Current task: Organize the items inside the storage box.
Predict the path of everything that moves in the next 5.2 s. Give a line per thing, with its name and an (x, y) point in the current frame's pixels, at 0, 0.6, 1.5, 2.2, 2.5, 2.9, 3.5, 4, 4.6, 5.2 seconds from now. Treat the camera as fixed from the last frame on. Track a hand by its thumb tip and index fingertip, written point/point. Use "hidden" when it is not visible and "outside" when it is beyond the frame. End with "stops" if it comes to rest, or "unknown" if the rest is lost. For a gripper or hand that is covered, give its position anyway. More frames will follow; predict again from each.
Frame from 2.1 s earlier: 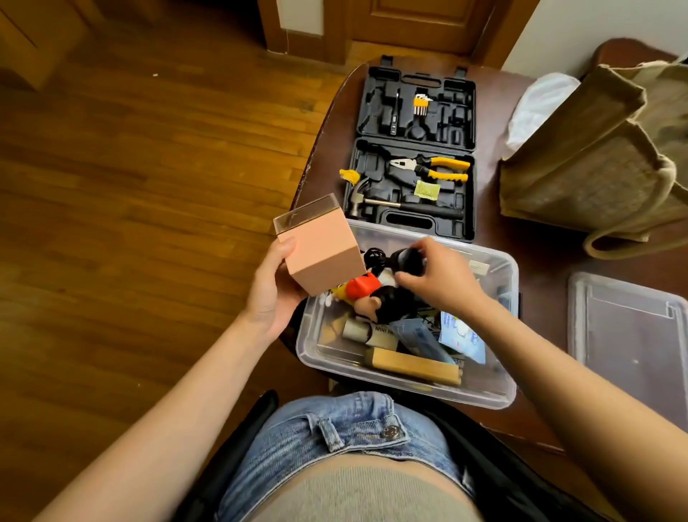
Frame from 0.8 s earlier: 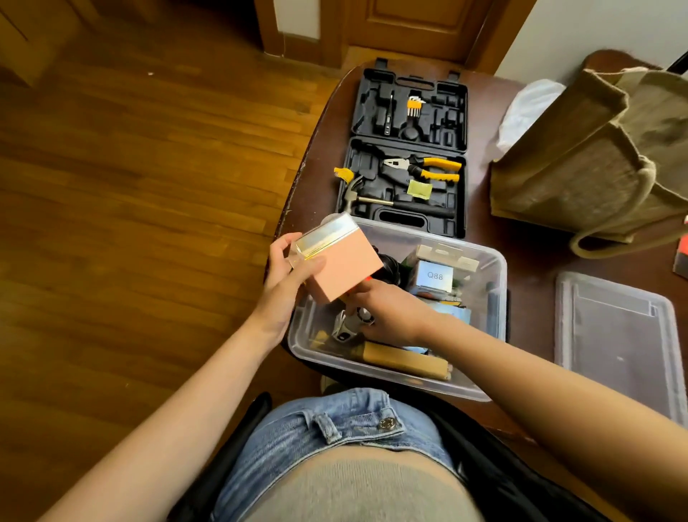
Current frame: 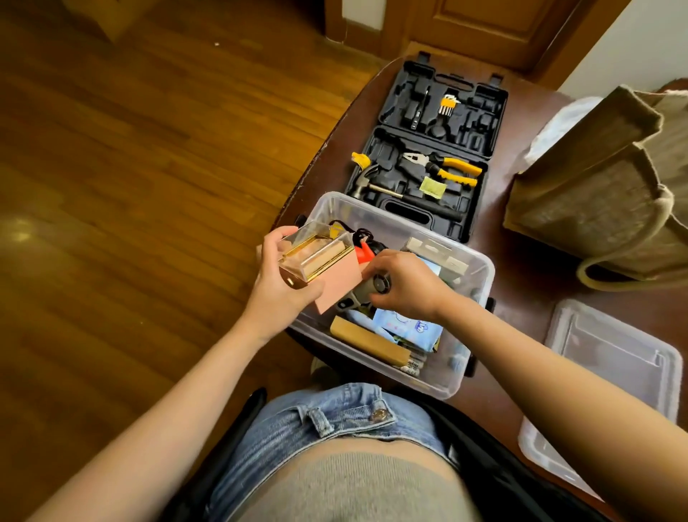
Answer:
pink rose box with clear lid: (323, 267) (319, 283) (328, 283) (328, 283) (326, 285) (330, 287) (331, 292) (333, 297) (328, 303) (327, 306)
cartoon boy doll in red shirt: (368, 255) (368, 255) (368, 255) (358, 271) (356, 270) (360, 251) (360, 256) (344, 270) (342, 273) (366, 256)
small white handheld fan: (365, 292) (362, 301) (414, 296) (399, 306) stops
left hand: (322, 282)/(297, 228) (330, 316)/(315, 259) (350, 291)/(325, 249) (345, 306)/(327, 256) (344, 303)/(326, 253) (343, 304)/(326, 253) (342, 312)/(331, 262) (344, 316)/(333, 261) (329, 308)/(331, 277) (321, 301)/(329, 278)
right hand: (370, 296)/(360, 280) (372, 298)/(369, 299) (412, 300)/(407, 287) (372, 299)/(373, 254) (358, 293)/(367, 260) (355, 264)/(383, 249) (360, 265)/(384, 243) (344, 265)/(328, 261) (339, 275)/(325, 272) (340, 282)/(333, 273)

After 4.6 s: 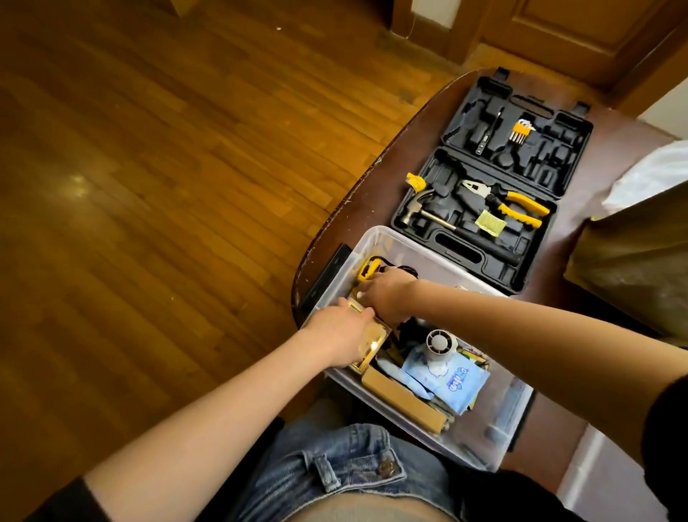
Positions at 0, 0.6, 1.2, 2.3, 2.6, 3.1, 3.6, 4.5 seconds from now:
pink rose box with clear lid: (363, 339) (361, 343) (358, 343) (348, 338) (350, 335) stops
cartoon boy doll in red shirt: (378, 301) (407, 284) (392, 292) (399, 312) (400, 319) (407, 315) (417, 307) (415, 331)
small white handheld fan: (439, 351) (439, 351) (439, 351) (439, 351) (439, 351) (439, 351) (444, 359) (448, 406)
left hand: (363, 345)/(368, 309) (356, 336)/(367, 310) (347, 333)/(360, 312) (373, 329)/(371, 322) (377, 326)/(367, 323) (399, 305)/(418, 275) (403, 260)/(406, 260) (405, 286)/(412, 286)
right hand: (377, 306)/(361, 299) (376, 312)/(369, 299) (378, 283)/(382, 279) (389, 291)/(381, 266) (403, 297)/(381, 276) (451, 302)/(447, 303) (440, 354)/(445, 346) (511, 369)/(497, 367)

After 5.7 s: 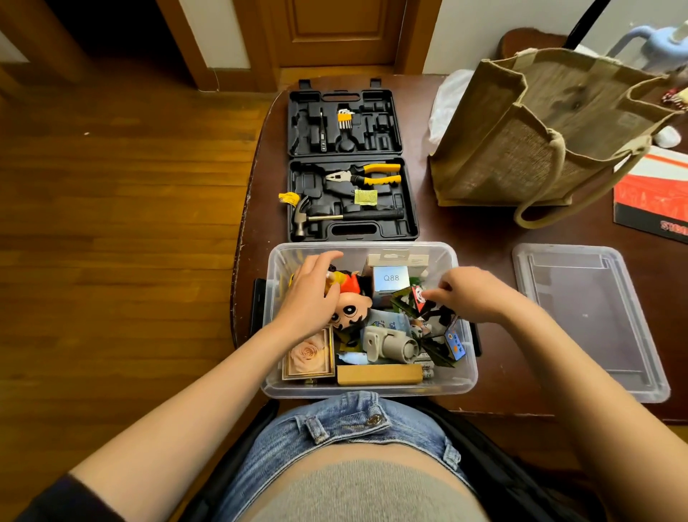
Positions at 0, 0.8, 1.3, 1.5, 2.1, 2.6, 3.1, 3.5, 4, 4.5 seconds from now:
cartoon boy doll in red shirt: (346, 301) (333, 298) (333, 298) (333, 298) (333, 298) (333, 298) (333, 298) (333, 298) (329, 297) (337, 294)
green panda puzzle cube: (428, 320) (352, 287) (321, 310) (317, 316) (309, 361) (308, 357) (306, 359) (307, 357) stops
left hand: (335, 280)/(342, 250) (328, 256)/(341, 252) (315, 283)/(327, 268) (317, 289)/(321, 271) (317, 336)/(320, 321) (307, 332)/(321, 316) (317, 333)/(337, 318) (320, 332)/(337, 316) (321, 333)/(334, 320) (327, 295)/(328, 274)
right hand: (421, 290)/(455, 304) (377, 251)/(368, 264) (336, 296)/(328, 286) (335, 312)/(331, 295) (331, 345)/(345, 351) (343, 327)/(323, 319) (344, 338)/(324, 333) (342, 340)/(324, 332) (363, 293)/(379, 311) (351, 318)/(361, 310)

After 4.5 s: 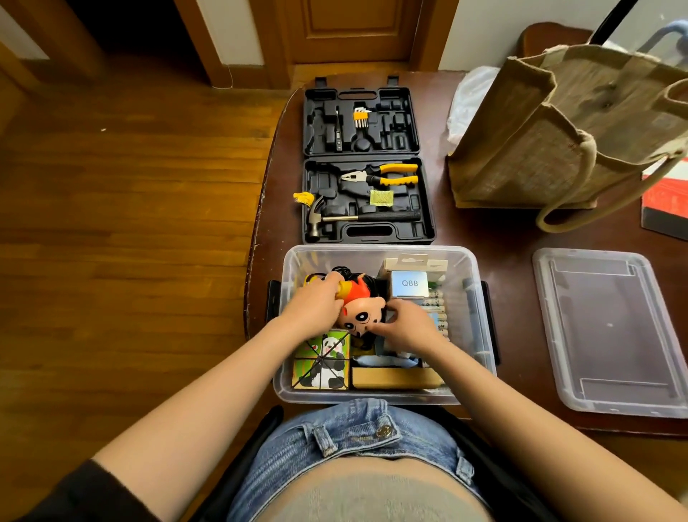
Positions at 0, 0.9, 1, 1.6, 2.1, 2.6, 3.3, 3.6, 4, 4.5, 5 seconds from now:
cartoon boy doll in red shirt: (358, 305) (376, 307) (388, 322) (409, 350) (425, 337) stops
blue wet wipes pack: (426, 317) (390, 345) (422, 316) (421, 319) (428, 319) (444, 278) (406, 298) (404, 299) (389, 334) (302, 281) (282, 279)
blue wet wipes pack: (386, 361) (386, 361) (386, 361) (390, 361) (393, 360) (389, 320) (410, 321) (408, 323) (400, 352) (304, 287) (282, 284)
left hand: (343, 300)/(343, 279) (342, 288)/(349, 281) (353, 299)/(359, 298) (382, 324)/(388, 333) (382, 351)/(373, 345) (378, 304)/(376, 312) (401, 325)/(403, 307) (388, 316)/(394, 309) (387, 291)/(385, 304) (314, 286)/(309, 272) (287, 277)/(282, 266)
right hand: (366, 324)/(377, 316) (430, 322)/(423, 319) (436, 315)/(432, 315) (439, 305)/(447, 316) (443, 299)/(450, 313) (462, 266)/(462, 276) (422, 289)/(401, 291) (435, 255)/(399, 284) (396, 326)/(388, 316) (357, 275)/(344, 277) (320, 312)/(298, 287)

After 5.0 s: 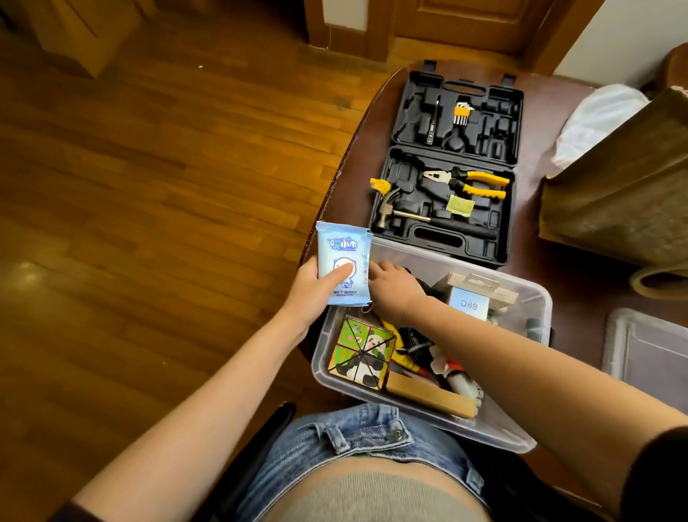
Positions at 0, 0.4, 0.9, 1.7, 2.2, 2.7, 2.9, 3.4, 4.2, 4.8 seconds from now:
blue wet wipes pack: (344, 264) (342, 265) (340, 262) (363, 259) (347, 258) (348, 259) (347, 260) (350, 260) (353, 264) (362, 268)
blue wet wipes pack: (344, 269) (342, 271) (341, 267) (363, 265) (347, 264) (349, 264) (347, 265) (350, 266) (353, 270) (362, 273)
yellow tape measure: hidden hidden (377, 308) (445, 375) (450, 379) stops
black cable bundle with white band: (415, 289) (415, 289) (415, 289) (415, 289) hidden hidden hidden (425, 318) (484, 327) (484, 327)
yellow utility knife: (391, 332) (391, 332) (391, 332) (391, 332) (391, 332) (391, 332) (391, 332) (391, 332) (382, 315) (396, 297)
left hand: (351, 264)/(348, 252) (349, 265)/(348, 250) (347, 262)/(345, 249) (369, 259)/(368, 247) (355, 260)/(353, 246) (356, 261)/(353, 250) (355, 263)/(351, 250) (356, 265)/(352, 251) (358, 272)/(353, 255) (367, 272)/(361, 259)
right hand: (367, 302)/(352, 273) (368, 303)/(356, 274) (379, 294)/(361, 283) (428, 366)/(444, 358) (381, 316)/(388, 285) (380, 314)/(389, 310) (390, 313)/(389, 309) (418, 332)/(401, 323) (382, 300)/(387, 301) (391, 296)/(400, 295)

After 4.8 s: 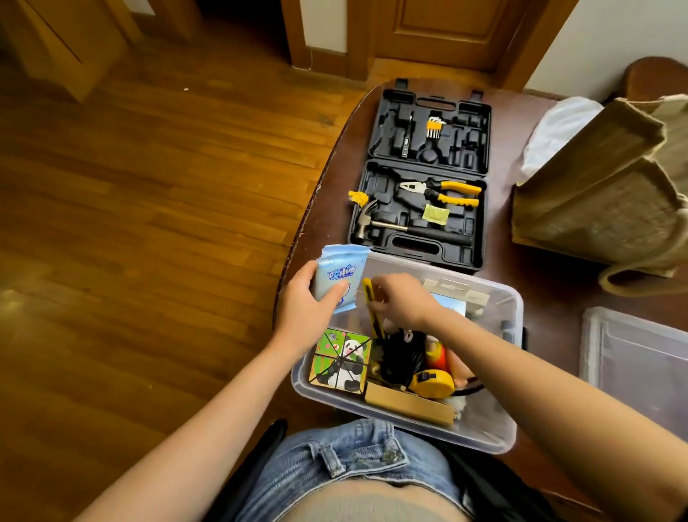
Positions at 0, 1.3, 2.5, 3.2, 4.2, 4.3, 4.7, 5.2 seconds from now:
blue wet wipes pack: (340, 278) (364, 301) (367, 306) (354, 306) stops
blue wet wipes pack: (340, 282) (362, 306) hidden hidden hidden hidden hidden hidden
black cable bundle with white band: (459, 331) (459, 331) (459, 331) (459, 331) (459, 331) (459, 331) (453, 330) (444, 326)
yellow utility knife: (372, 305) hidden hidden hidden (473, 378) stops
left hand: (344, 281)/(339, 268) (356, 302)/(346, 281) (350, 259)/(368, 250) (329, 267)/(331, 259) (327, 266)/(326, 252) (334, 260)/(334, 246) (442, 334)/(437, 314) (440, 322)/(439, 317)
right hand: (372, 304)/(380, 303) (376, 305)/(373, 315) (372, 303)/(374, 304) (367, 303)/(366, 305) (337, 328)/(336, 314) (359, 312)/(352, 322) (485, 339)/(490, 343) (448, 356)/(480, 302)

